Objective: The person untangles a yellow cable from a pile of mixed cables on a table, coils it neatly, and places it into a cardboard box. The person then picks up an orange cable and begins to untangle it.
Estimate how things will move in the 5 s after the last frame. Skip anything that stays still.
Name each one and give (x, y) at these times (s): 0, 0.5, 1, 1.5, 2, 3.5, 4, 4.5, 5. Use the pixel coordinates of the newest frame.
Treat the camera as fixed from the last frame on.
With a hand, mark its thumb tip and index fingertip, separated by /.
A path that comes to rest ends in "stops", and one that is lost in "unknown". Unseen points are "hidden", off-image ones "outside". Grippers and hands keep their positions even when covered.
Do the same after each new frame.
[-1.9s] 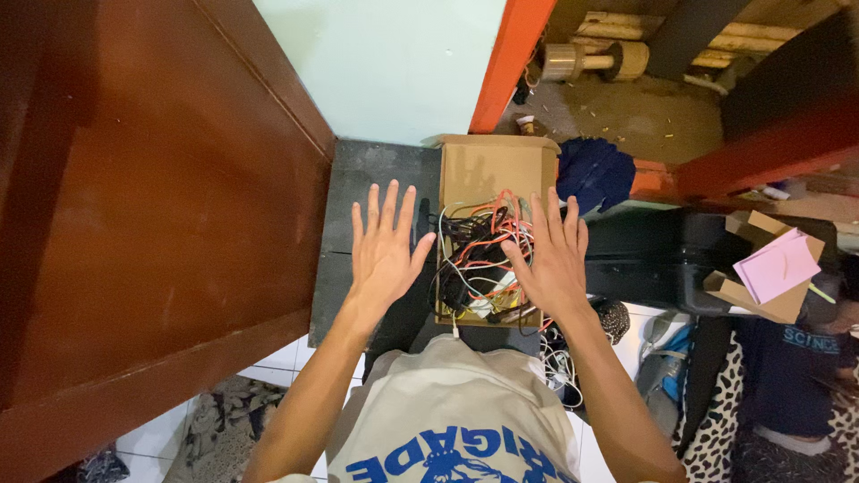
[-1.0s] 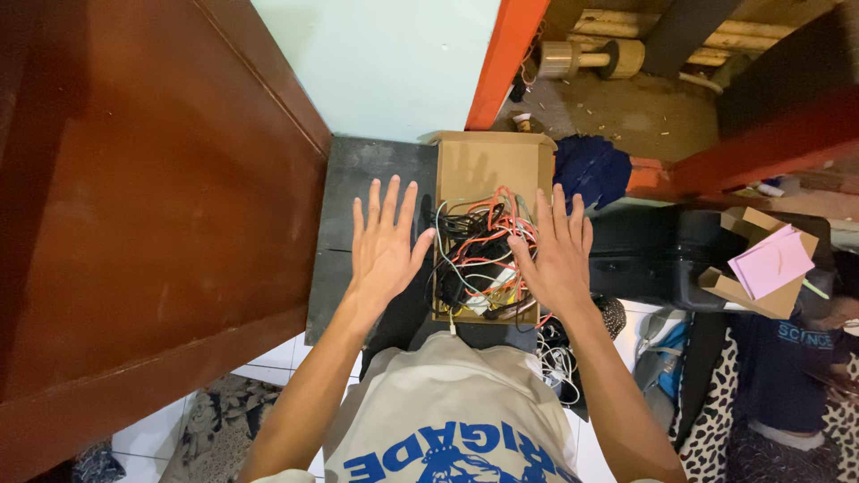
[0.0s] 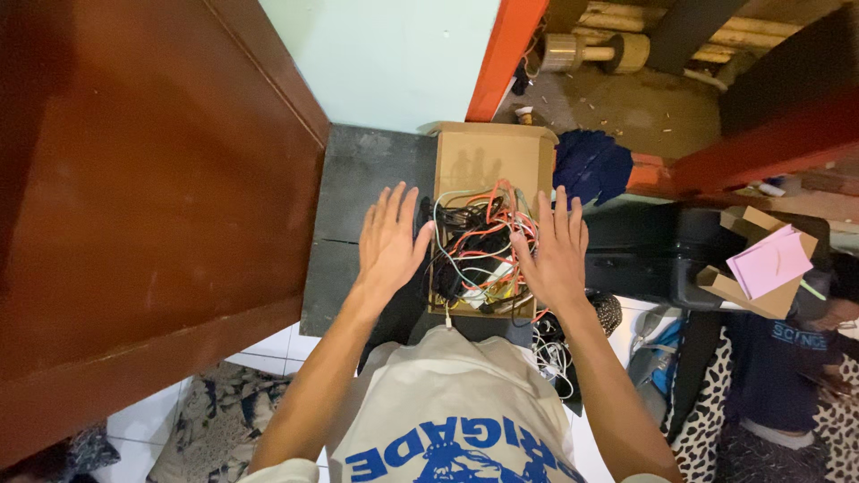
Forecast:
tangle of black, orange and white cables: (475, 241) (475, 241) (475, 241) (489, 232) (484, 229) (368, 202) (358, 206) (364, 210) (368, 204)
left hand: (431, 224)/(411, 188) (461, 238)/(446, 196) (477, 245)/(461, 197) (464, 233)/(460, 213) (460, 218)/(460, 202) (318, 197)/(322, 184) (310, 204)/(309, 190) (329, 210)/(324, 202) (356, 212)/(334, 188)
right hand: (516, 236)/(545, 196) (505, 254)/(542, 213) (501, 252)/(541, 210) (506, 255)/(537, 219) (492, 252)/(523, 214) (418, 194)/(415, 204) (391, 199)/(392, 208) (390, 205)/(393, 194) (409, 220)/(406, 195)

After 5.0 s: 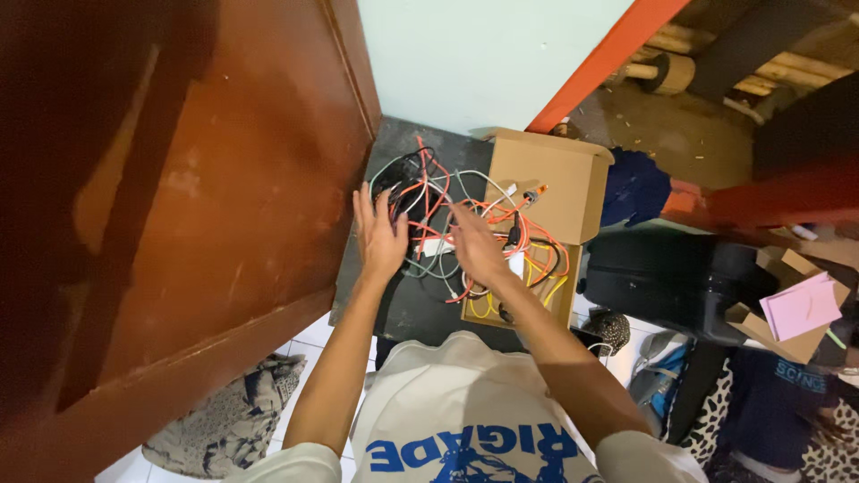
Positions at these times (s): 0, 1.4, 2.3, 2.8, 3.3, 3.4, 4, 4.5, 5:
yellow network cable: (537, 284) (537, 284) (511, 297) (460, 245) (441, 245) (442, 240) (449, 243) (458, 252) (493, 259)
white charger bundled with orange and white cords: (517, 263) (517, 263) (534, 262) (459, 222) (431, 228) (429, 234) (449, 255) stops
left hand: (403, 215)/(386, 188) (498, 295)/(508, 254) (499, 259)/(496, 239) (408, 220)/(412, 210) (395, 250)/(397, 237) (401, 252)/(399, 240) (418, 271)/(409, 236) (432, 265)/(418, 238) (508, 271)/(505, 273)
right hand: (455, 231)/(455, 206) (511, 298)/(554, 262) (523, 285)/(530, 266) (451, 246)/(459, 215) (435, 247)/(445, 231) (435, 252)/(445, 230) (467, 263)/(467, 237) (500, 260)/(489, 258) (561, 252)/(546, 251)

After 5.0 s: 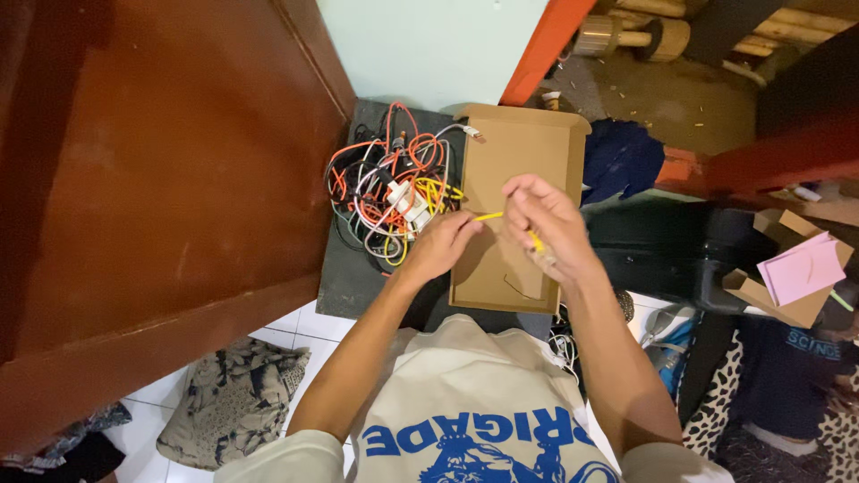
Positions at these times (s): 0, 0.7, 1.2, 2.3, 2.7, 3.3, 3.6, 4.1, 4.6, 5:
yellow network cable: (456, 208) (445, 196) (450, 206) (434, 222) (468, 199) (492, 161) (483, 163) (456, 193) stops
left hand: (478, 223)/(477, 227) (438, 150)/(444, 183) (383, 128)/(406, 147) (324, 117)/(329, 173) (410, 206)/(393, 221) (459, 210)/(467, 198) (463, 203)/(467, 177) (432, 180)/(443, 173) (448, 182)/(464, 151) (445, 185)/(472, 170)
right hand: (519, 192)/(506, 194) (464, 224)/(460, 194) (491, 211)/(485, 207) (482, 253)/(487, 269) (553, 197)/(535, 216) (581, 185)/(546, 190) (516, 235)/(498, 219) (473, 261)/(455, 241) (463, 268)/(462, 257) (463, 268)/(468, 264)

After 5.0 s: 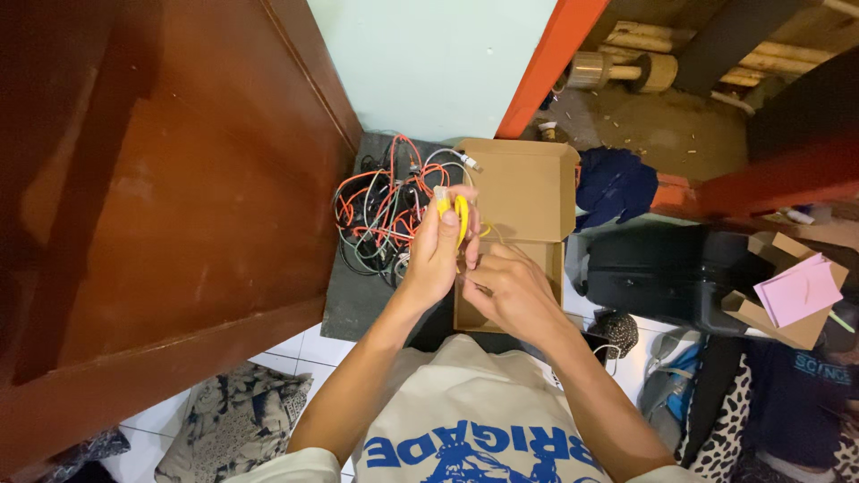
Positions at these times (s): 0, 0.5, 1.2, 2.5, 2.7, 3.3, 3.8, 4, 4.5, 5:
yellow network cable: (459, 219) (443, 221) (448, 254) (457, 223) (457, 223) (434, 238) (419, 250) (440, 250) (458, 246) (438, 233)
left hand: (450, 211)/(474, 197) (447, 225)/(453, 225) (460, 255)/(454, 257) (434, 195)/(457, 204) (436, 190)/(459, 197) (395, 174)/(422, 190) (393, 177)/(408, 198) (448, 205)/(457, 221) (478, 228)/(478, 246) (449, 212)/(454, 202)
right hand: (467, 289)/(472, 284) (457, 289)/(467, 286) (476, 274)/(471, 266) (488, 235)/(482, 244) (475, 247)/(475, 250) (460, 263)/(468, 254) (495, 254)/(501, 255) (488, 257)/(493, 252) (477, 247)/(491, 236) (488, 228)/(478, 235)

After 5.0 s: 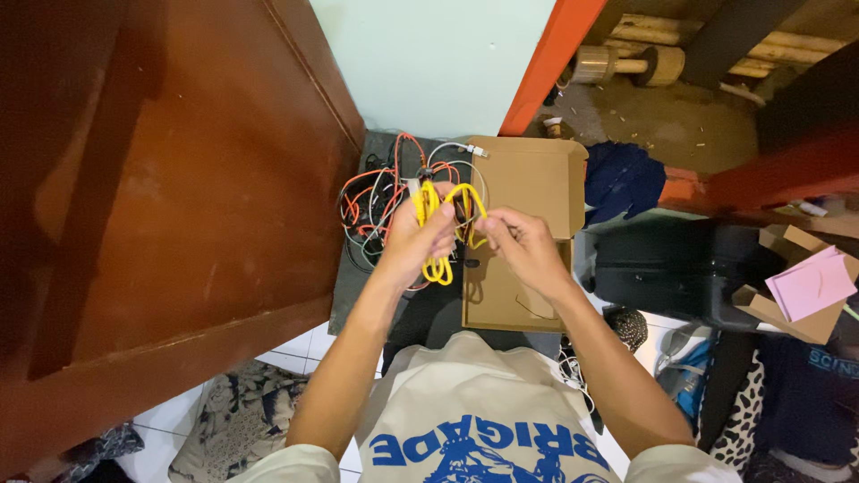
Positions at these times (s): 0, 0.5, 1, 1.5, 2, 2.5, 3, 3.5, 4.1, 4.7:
yellow network cable: (438, 228) (446, 231) (446, 230) (422, 230) (417, 244) (450, 247) (447, 248) (421, 231) (442, 226) (401, 216)
left hand: (448, 207)/(454, 197) (448, 200)/(463, 202) (440, 196)/(449, 203) (407, 183)/(422, 179) (397, 186)/(415, 182) (472, 220)/(476, 217) (472, 233)/(471, 239) (423, 197)/(424, 209) (440, 201)/(447, 191) (385, 175)/(405, 172)
right hand: (488, 223)/(479, 230) (477, 231)/(472, 229) (459, 247)/(460, 240) (465, 269)/(462, 266) (506, 232)/(505, 231) (487, 237)/(488, 228) (484, 227)/(488, 218) (477, 243)/(467, 251) (469, 250)/(463, 251) (466, 258)/(464, 268)

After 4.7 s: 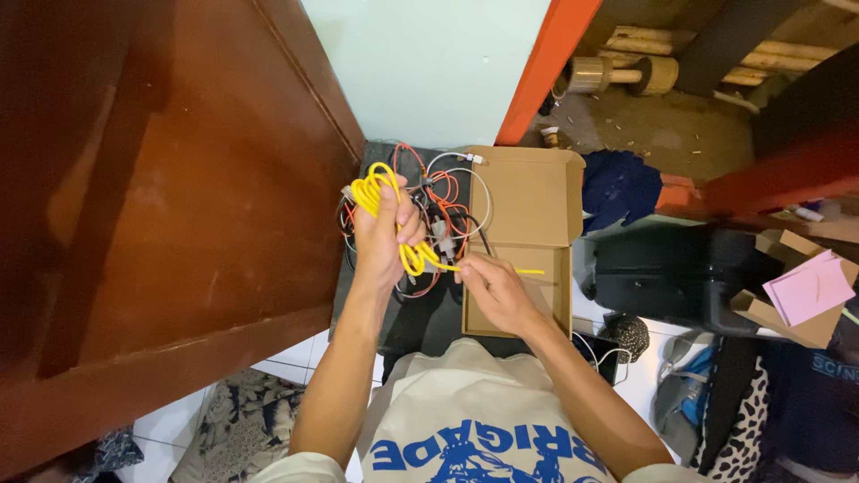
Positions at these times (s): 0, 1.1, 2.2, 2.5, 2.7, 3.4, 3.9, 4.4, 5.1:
yellow network cable: (399, 225) (443, 243) (396, 223) (425, 218) (434, 217) (482, 196) (479, 215) (467, 216) (477, 226)
left hand: (382, 186)/(402, 182) (457, 230)/(461, 235) (307, 201)/(348, 203) (369, 199)/(379, 197) (389, 203)/(392, 194) (434, 207)/(433, 203) (446, 226)/(441, 224) (450, 226)/(447, 251) (407, 204)/(429, 221)
right hand: (463, 266)/(461, 276) (477, 237)/(478, 234) (528, 249)/(526, 246) (557, 237)/(545, 235) (547, 246)/(534, 246) (447, 258)/(471, 198) (475, 242)/(472, 249) (483, 230)/(482, 231) (494, 222)/(491, 215)

